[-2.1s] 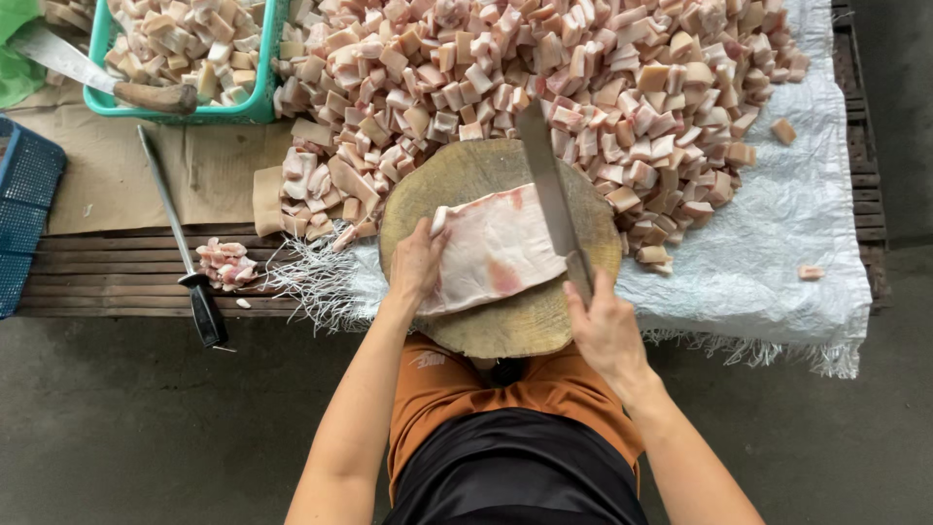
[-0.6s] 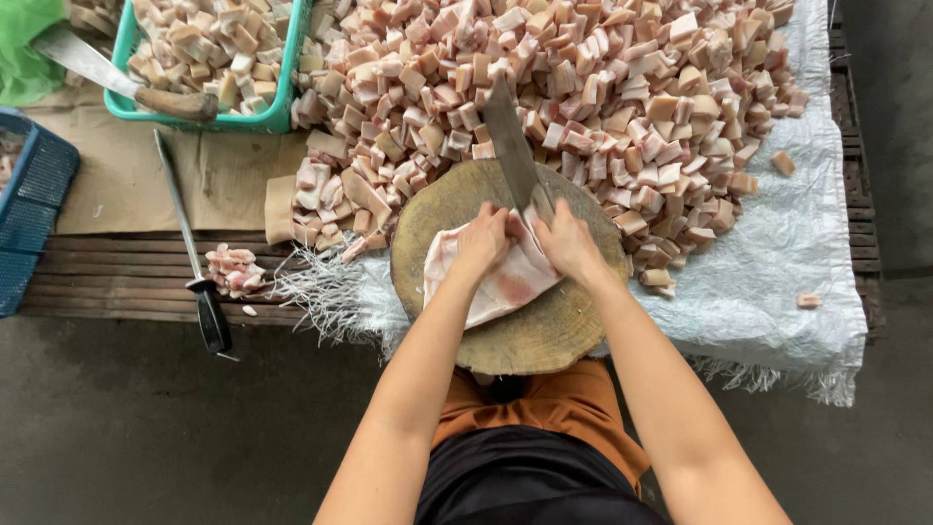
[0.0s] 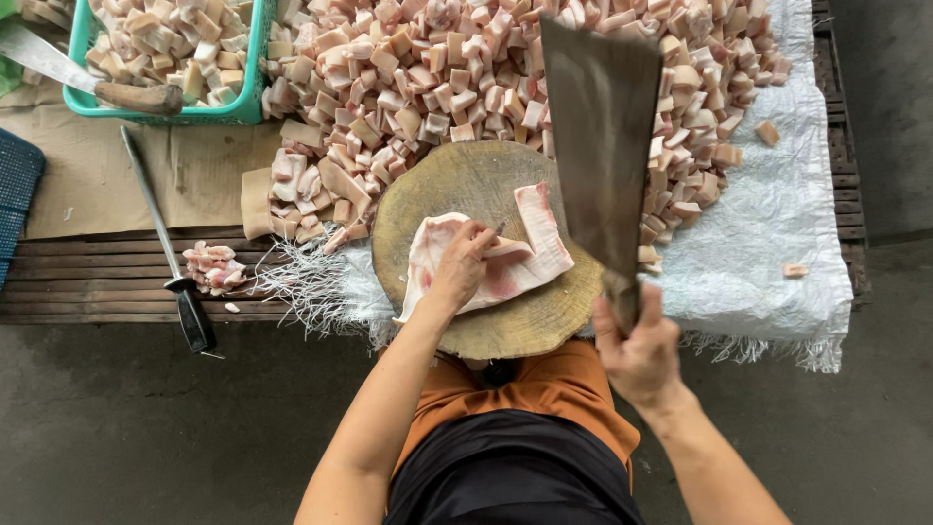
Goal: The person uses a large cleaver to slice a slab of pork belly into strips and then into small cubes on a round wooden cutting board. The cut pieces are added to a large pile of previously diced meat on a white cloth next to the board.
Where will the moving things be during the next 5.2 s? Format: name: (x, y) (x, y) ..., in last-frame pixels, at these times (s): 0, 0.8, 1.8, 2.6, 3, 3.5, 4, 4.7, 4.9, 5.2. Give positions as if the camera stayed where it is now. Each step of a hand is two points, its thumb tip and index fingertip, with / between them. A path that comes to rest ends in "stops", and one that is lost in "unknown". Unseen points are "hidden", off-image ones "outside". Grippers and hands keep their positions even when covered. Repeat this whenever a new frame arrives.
large steel cleaver: (601, 160) (554, 226) (471, 144) (517, 252) (495, 189) (528, 206) (472, 237) (455, 160) (477, 159) (475, 141)
pork belly slab: (488, 265) (480, 262) (481, 273) (476, 279) (471, 277) (474, 257) (458, 279) (466, 270) (473, 270) (475, 268)
pork belly strip: (536, 219) (536, 219) (536, 219) (536, 219) (536, 219) (567, 222) (554, 225) stops
pork belly strip: hidden hidden hidden (525, 238) (536, 236) (555, 234) (501, 203) stops
left hand: (478, 255)/(496, 242) (463, 210)/(461, 172) (490, 227)/(485, 222) (449, 264)/(459, 246) (445, 261)/(452, 246) (461, 191)/(453, 175) (447, 219)/(438, 197) (468, 225)/(461, 206) (467, 237)/(470, 220) (465, 231)/(456, 218)
right hand: (597, 305)/(608, 288) (572, 310)/(585, 297) (496, 213)/(516, 206) (547, 326)/(568, 317) (519, 262)/(544, 245) (552, 291)/(567, 284) (499, 295)/(514, 261) (488, 232)/(507, 219) (504, 232)/(520, 226) (502, 222)/(518, 207)

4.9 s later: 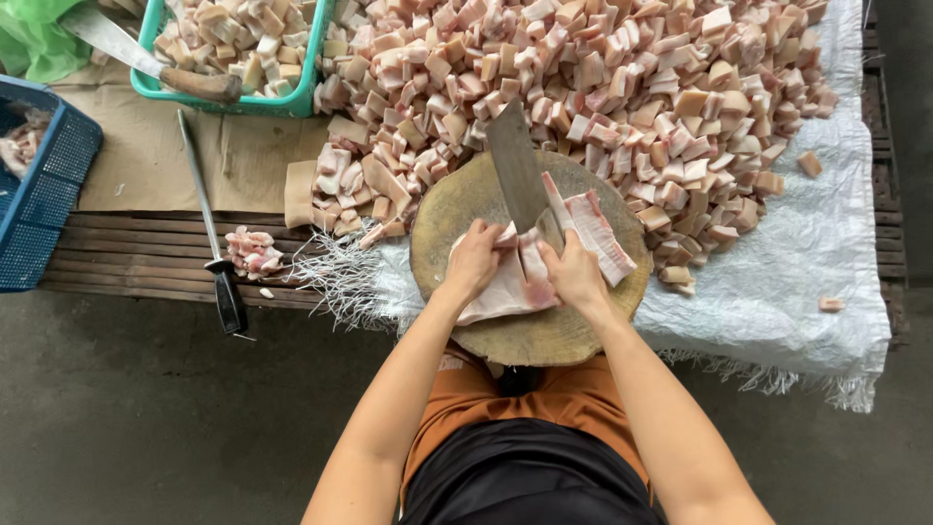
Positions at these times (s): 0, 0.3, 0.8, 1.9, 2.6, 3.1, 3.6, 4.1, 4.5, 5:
large steel cleaver: (519, 172) (521, 154) (498, 193) (563, 183) (572, 236) (581, 214) (529, 216) (516, 220) (503, 186) (543, 175)
pork belly slab: (503, 280) (505, 279) (491, 286) (491, 258) (521, 262) (519, 252) (510, 263) (510, 269) (514, 287) (508, 268)
pork belly strip: (601, 236) (601, 236) (601, 236) (601, 236) (631, 235) stops
pork belly strip: (560, 209) (560, 209) (560, 209) hidden (594, 215) stops
pork belly strip: (535, 268) (535, 268) (535, 268) (535, 268) (549, 181) (559, 206) stops
left hand: (500, 247)/(504, 231) (499, 241)/(490, 228) (485, 259)/(491, 248) (462, 263)/(467, 246) (505, 229)/(507, 219) (489, 216)/(487, 204) (483, 219)/(479, 205) (487, 227)/(483, 214) (512, 235)/(503, 229) (478, 227)/(486, 214)
right hand: (540, 244)/(555, 240) (541, 233)/(556, 221) (524, 263)/(545, 257) (573, 312)/(586, 302) (597, 316)/(614, 302) (602, 305)/(618, 289) (566, 290)/(577, 277) (551, 304)/(570, 269) (533, 261)/(550, 244) (568, 260)/(577, 254)

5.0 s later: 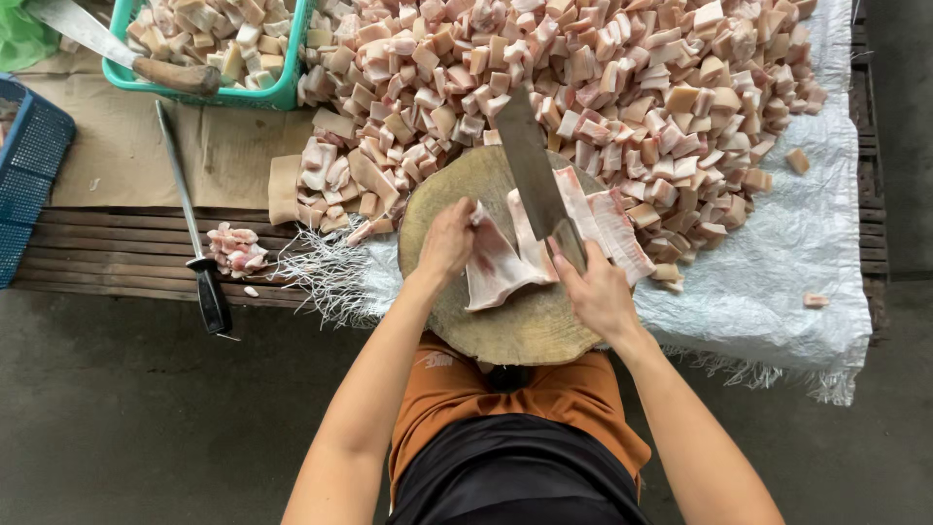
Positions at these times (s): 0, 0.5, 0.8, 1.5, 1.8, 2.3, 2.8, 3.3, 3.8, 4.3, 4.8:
large steel cleaver: (532, 172) (521, 245) (515, 229) (534, 226) (494, 228) (489, 223) (510, 156) (486, 213) (466, 146) (533, 164) (494, 236)
pork belly slab: (497, 264) (495, 279) (497, 296) (487, 253) (488, 271) (485, 267) (494, 257) (485, 267) (494, 269) (491, 264) (485, 279)
left hand: (466, 224)/(474, 210) (474, 262)/(486, 240) (480, 315)/(500, 304) (452, 218)/(446, 193) (480, 269)/(467, 246) (477, 271)/(469, 248) (444, 260)/(434, 239) (476, 234)/(465, 222) (491, 237)/(482, 225) (468, 252)/(467, 238) (480, 282)/(484, 267)
right hand: (558, 259)/(567, 253) (553, 326)/(572, 312) (548, 310)/(568, 300) (562, 314)/(574, 312) (521, 303)/(538, 286) (512, 302)/(532, 284) (547, 271)/(553, 258) (517, 285)/(536, 275) (490, 220)/(512, 202) (568, 299)/(579, 281) (522, 314)/(541, 303)

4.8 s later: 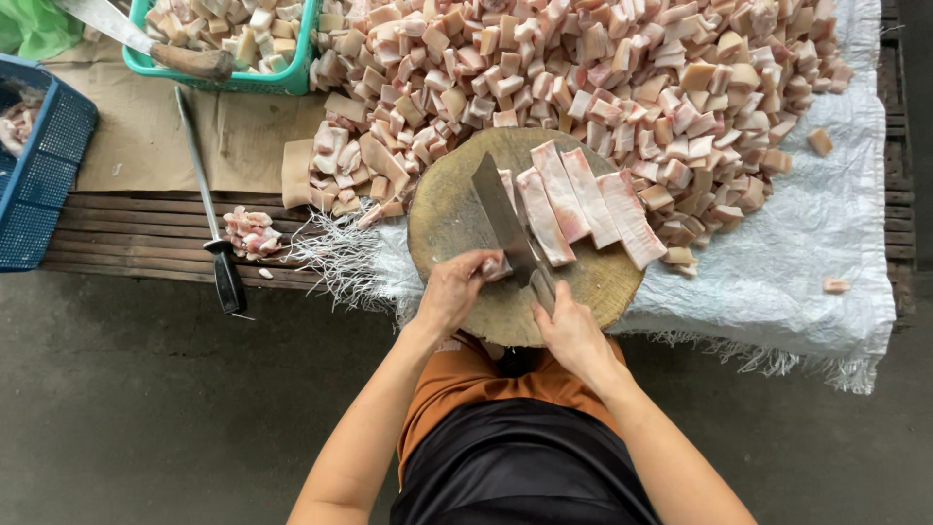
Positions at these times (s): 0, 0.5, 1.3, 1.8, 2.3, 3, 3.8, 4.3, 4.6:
large steel cleaver: (506, 223) (524, 213) (473, 230) (475, 217) (458, 171) (640, 236) (608, 222) (522, 239) (626, 242)
pork belly slab: (494, 262) (490, 245) (478, 251) (475, 250) (480, 269) (466, 259) (450, 248) (432, 234) (575, 215)
pork belly strip: (631, 219) (631, 219) (631, 219) (631, 219) (631, 219) (631, 219) (577, 195) (500, 201) (600, 199)
pork belly strip: (590, 197) (590, 197) (590, 197) (590, 197) (590, 197) (590, 197) (552, 205) (507, 239) (527, 229)
pork belly strip: (560, 191) (560, 191) (560, 191) (560, 191) (560, 191) (560, 191) (520, 216) (474, 206) (474, 196)
pork belly strip: (544, 217) (544, 217) (544, 217) (544, 217) (544, 217) (544, 217) (497, 222) (477, 261) hidden
pork belly strip: (507, 190) (507, 190) (507, 190) (507, 190) (507, 190) (507, 190) (480, 230) (473, 247) hidden
tapered pork belly strip: hidden hidden (490, 225) (490, 225) (490, 225) (490, 225) (461, 232) (448, 228) hidden
left hand: (490, 269)/(495, 254) (486, 211)/(477, 200) (486, 284)/(484, 271) (472, 255)/(457, 242) (479, 271)/(477, 255) (494, 277)/(477, 273) (442, 249)/(445, 247) (418, 236)/(420, 230) (542, 225)/(547, 215)
right hand: (533, 302)/(552, 291) (553, 297)/(567, 289) (509, 310)/(528, 299) (507, 300)/(527, 289) (481, 244)/(502, 233) (645, 309)/(670, 298) (615, 316)/(624, 306) (552, 337)/(563, 312) (626, 332)/(637, 319)

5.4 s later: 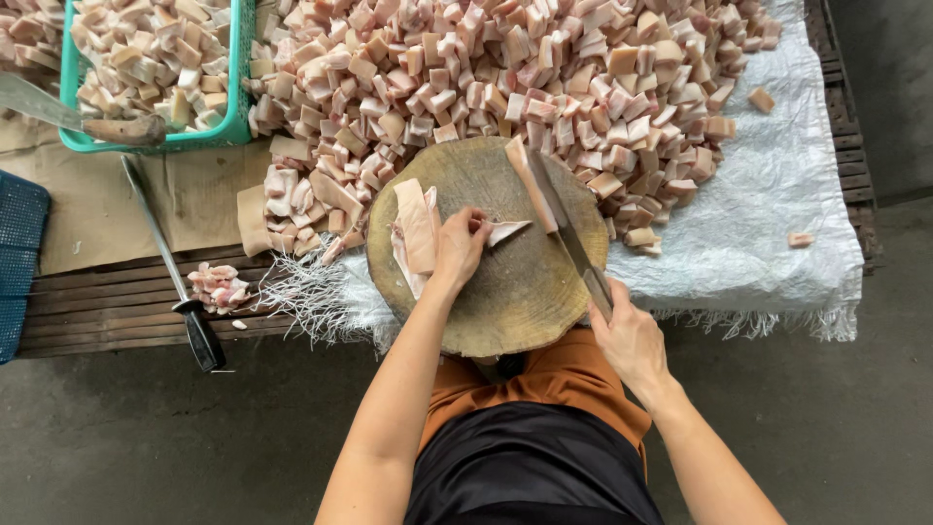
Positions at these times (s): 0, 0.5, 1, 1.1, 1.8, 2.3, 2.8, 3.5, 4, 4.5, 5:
large steel cleaver: (560, 219) (571, 170) (517, 211) (517, 213) (591, 209) (593, 208) (597, 211) (568, 150) (544, 179) (526, 200) (514, 205)
pork belly strip: (531, 185) (530, 182) (530, 182) (530, 182) (530, 182) (530, 182) (528, 194) (511, 235) stops
left hand: (486, 225)/(481, 218) (483, 226)/(480, 224) (478, 223)/(476, 219) (477, 220)/(478, 216) (471, 198)/(474, 196) (469, 122)/(452, 122) (524, 177)/(517, 143) (475, 247)/(469, 241) (472, 240)/(468, 239) (475, 236)/(469, 238) (486, 231)/(475, 232)
right hand: (590, 300)/(606, 272) (593, 299)/(615, 269) (556, 287)/(572, 281) (558, 297)/(567, 285) (604, 302)/(621, 285) (607, 302)/(623, 295) (606, 298)/(624, 289) (593, 277)/(606, 264) (572, 267)/(584, 266) (555, 276)/(570, 280) (542, 282)/(562, 277)

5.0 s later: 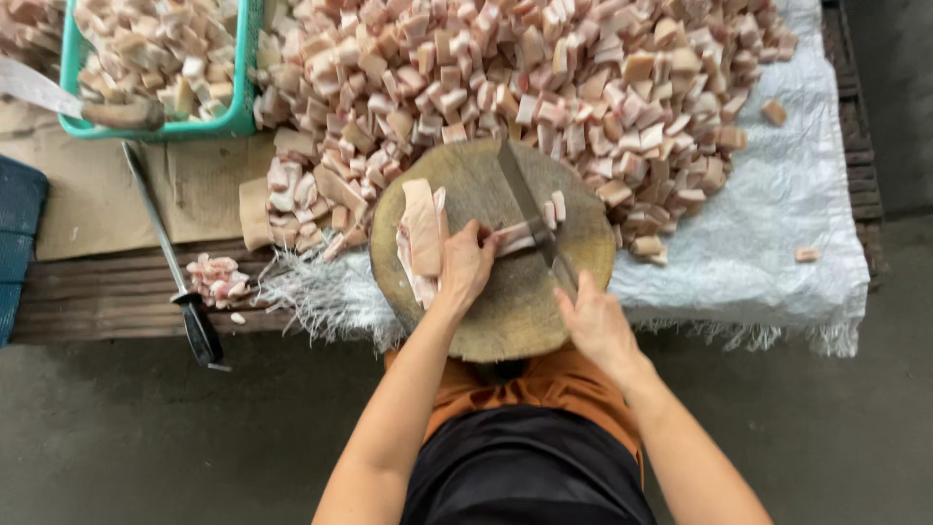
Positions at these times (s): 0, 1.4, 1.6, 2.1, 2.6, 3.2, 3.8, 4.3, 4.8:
large steel cleaver: (528, 207) (541, 201) (591, 178) (657, 216) (630, 229) (602, 214) (608, 211) (591, 196) (549, 206)
pork belly strip: (516, 235) (574, 211) (527, 202) (573, 211) hidden hidden hidden hidden hidden
pork belly strip: (461, 248) (461, 248) (461, 248) (461, 248) (458, 249) (455, 251) (543, 244) (525, 216) (503, 222)
left hand: (498, 232)/(487, 232) (506, 247)/(501, 238) (496, 215)/(494, 208) (586, 231)/(589, 195) (564, 13)/outside (433, 192)/(439, 180) (542, 215)/(520, 212) (476, 224)/(467, 220) (472, 230)/(462, 225)
right hand: (554, 286)/(574, 281) (568, 281)/(571, 283) (613, 266)/(604, 275) (643, 308)/(645, 315) (625, 315)/(632, 321) (612, 295)/(632, 289) (617, 298)/(631, 297) (612, 286)/(628, 273) (578, 280)/(592, 273)

